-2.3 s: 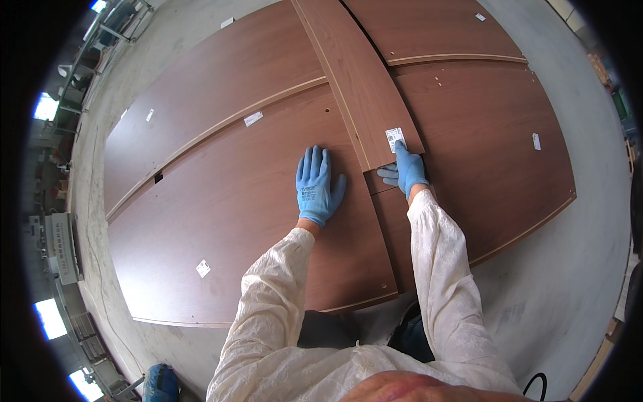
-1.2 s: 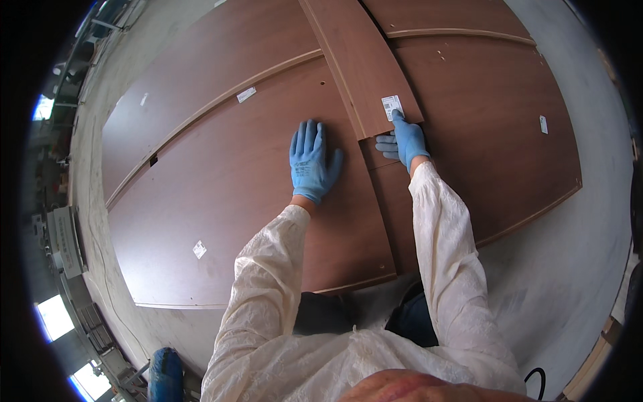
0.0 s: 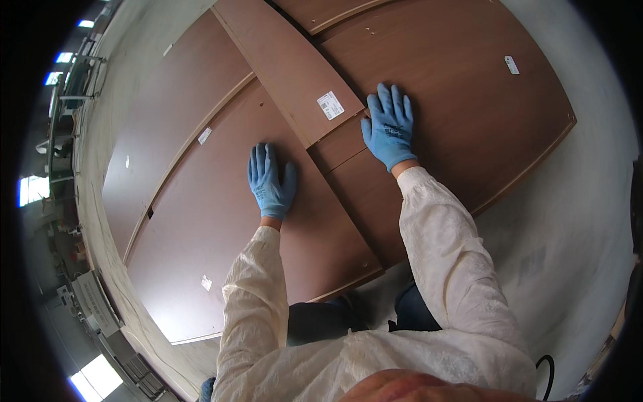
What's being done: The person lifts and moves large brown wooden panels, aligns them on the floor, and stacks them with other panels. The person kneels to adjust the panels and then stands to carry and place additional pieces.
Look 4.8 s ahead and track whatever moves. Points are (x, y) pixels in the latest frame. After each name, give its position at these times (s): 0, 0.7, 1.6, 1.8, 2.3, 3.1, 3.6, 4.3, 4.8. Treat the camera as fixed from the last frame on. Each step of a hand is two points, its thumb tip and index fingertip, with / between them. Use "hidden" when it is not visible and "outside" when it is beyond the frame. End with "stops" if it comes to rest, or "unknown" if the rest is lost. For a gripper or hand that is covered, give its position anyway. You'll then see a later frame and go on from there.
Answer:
long narrow brown grooved panel: (281, 65) (281, 65) (281, 65) (280, 59) (273, 53) (300, 375) outside outside outside
left hand: (289, 166)/(269, 146) (283, 167)/(266, 147) (289, 166)/(268, 146) (290, 165)/(269, 145) (292, 166)/(270, 146) (317, 350)/(329, 315) outside outside outside
right hand: (366, 118)/(373, 96) (362, 120)/(369, 101) (345, 118)/(349, 128) (342, 108)/(341, 115) (333, 93)/(329, 95) (549, 393)/(549, 359) outside outside outside

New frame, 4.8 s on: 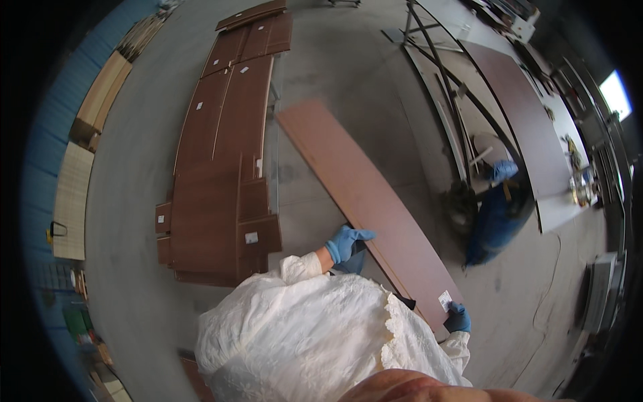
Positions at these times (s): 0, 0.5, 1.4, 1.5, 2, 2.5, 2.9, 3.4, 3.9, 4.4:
long narrow brown grooved panel: (374, 206) (375, 103) (425, 14) (434, 8) (488, 2) (507, 20) (512, 34) (521, 48) (525, 67) (527, 69)
left hand: (367, 237)/(373, 233) (375, 113)/(377, 114) (413, 15)/(414, 15) (421, 7)/(422, 7) outside (500, 17)/(500, 17) (508, 34)/(508, 35) (520, 52)/(520, 52) (524, 71)/(523, 71) (529, 73)/(528, 75)
right hand: (453, 304)/(450, 298) (463, 181)/(456, 182) (489, 59)/(483, 62) (494, 53)/(484, 54) (497, 54)/(493, 56) (498, 59)/(501, 64) (491, 63)/(498, 68) stops

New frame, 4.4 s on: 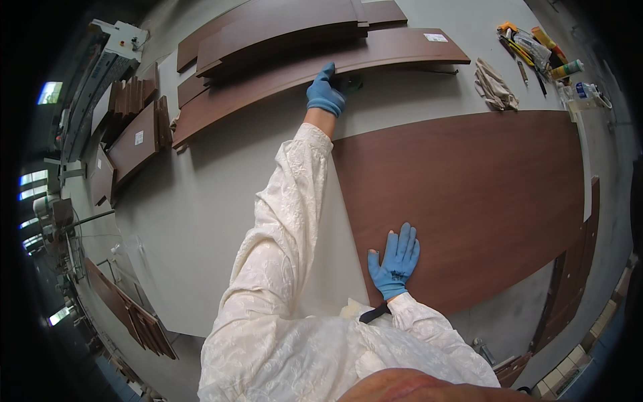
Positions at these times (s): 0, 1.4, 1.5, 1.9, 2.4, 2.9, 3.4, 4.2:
green tape measure: (352, 83) (365, 100) (366, 101) (352, 101) stops
short plain brown panel: (276, 26) (276, 26) (276, 26) (276, 26) (273, 17) (272, 30) (263, 84) (267, 87)
left hand: (327, 62)/(328, 64) (361, 117)/(364, 90) (364, 117)/(368, 92) (350, 79)/(330, 57) (262, 28)/(264, 44) (250, 43)/(255, 44) (246, 102)/(250, 99) (204, 61)/(207, 70)

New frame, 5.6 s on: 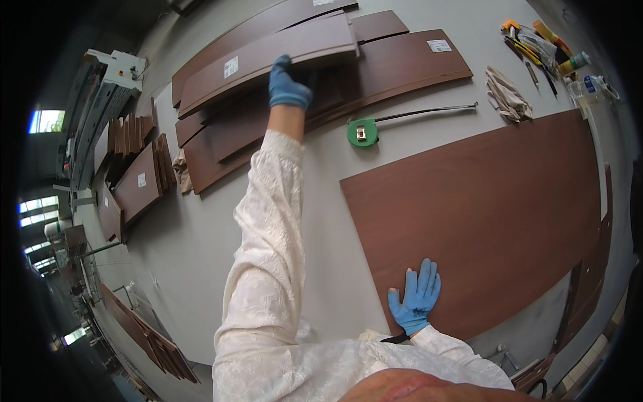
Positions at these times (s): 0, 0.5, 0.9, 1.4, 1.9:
short brown grooved panels with white label: (269, 60) (263, 80) (344, 112) (466, 214) (495, 285)
left hand: (287, 56)/(289, 56) (249, 99)/(249, 96) (302, 148)/(314, 141) (446, 267)/(449, 243) (474, 319)/(480, 288)
right hand: (395, 288)/(411, 272) (394, 285)/(410, 268) (393, 281)/(409, 263) (494, 282)/(478, 267) (487, 324)/(483, 313)

